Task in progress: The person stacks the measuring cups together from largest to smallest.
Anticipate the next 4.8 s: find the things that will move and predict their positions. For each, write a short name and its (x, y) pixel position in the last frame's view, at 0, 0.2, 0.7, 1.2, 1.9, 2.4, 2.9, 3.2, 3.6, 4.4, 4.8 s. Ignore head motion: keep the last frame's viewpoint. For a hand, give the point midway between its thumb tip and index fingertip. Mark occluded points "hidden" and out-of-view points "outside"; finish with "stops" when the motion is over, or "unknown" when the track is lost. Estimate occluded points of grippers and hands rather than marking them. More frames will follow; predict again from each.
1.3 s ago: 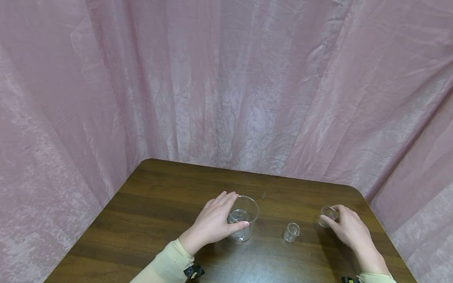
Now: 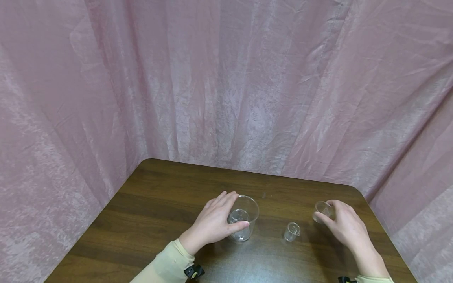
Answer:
medium glass measuring cup: (322, 212) (321, 211) (319, 210) (315, 210) (308, 208) (302, 206) (295, 205) (289, 205) (284, 203) (272, 198) (266, 195)
right hand: (318, 207) (317, 206) (315, 207) (311, 206) (303, 206) (297, 204) (290, 203) (284, 202) (279, 200) (269, 195) (263, 193)

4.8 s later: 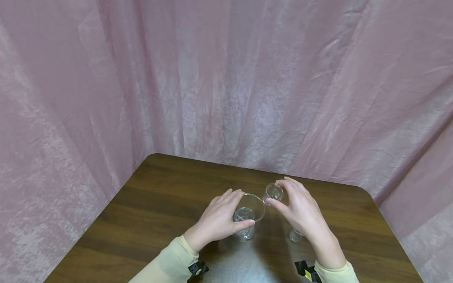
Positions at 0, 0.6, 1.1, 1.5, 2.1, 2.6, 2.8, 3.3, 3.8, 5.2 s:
medium glass measuring cup: (273, 194) (266, 192) (257, 193) (253, 196) (252, 202) (251, 206) (250, 206) (248, 209) (245, 212) (244, 215)
right hand: (269, 192) (262, 189) (254, 191) (249, 194) (249, 199) (247, 202) (246, 203) (244, 207) (244, 210) (244, 214)

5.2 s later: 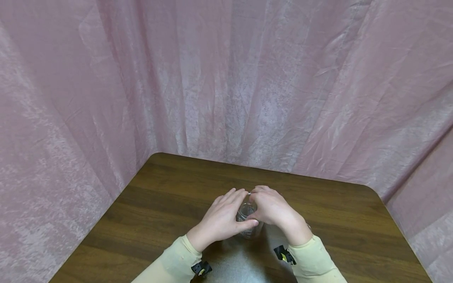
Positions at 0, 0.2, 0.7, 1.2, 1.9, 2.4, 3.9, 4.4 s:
right hand: (247, 214) (247, 215) (247, 215) (246, 214) (248, 211) (250, 208) (255, 205) (257, 204)

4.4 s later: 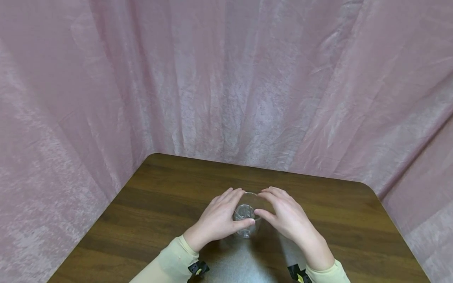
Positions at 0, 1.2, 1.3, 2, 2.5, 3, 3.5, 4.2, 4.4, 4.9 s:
right hand: (254, 203) (267, 199) (269, 199) (277, 203) (282, 203) (288, 204) (291, 208) (297, 214) (297, 216) (299, 219)

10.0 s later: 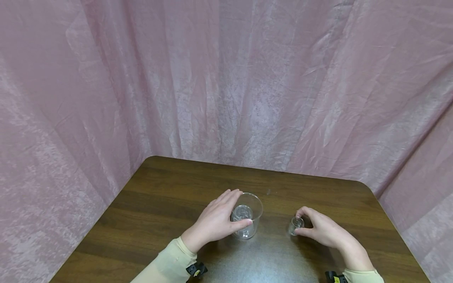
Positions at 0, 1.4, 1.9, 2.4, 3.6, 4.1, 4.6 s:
small glass measuring cup: (296, 226) (295, 225) (293, 222) (289, 218) (278, 210) (276, 206) (272, 203)
right hand: (292, 224) (290, 222) (288, 219) (285, 215) (275, 208) (272, 206) (268, 202)

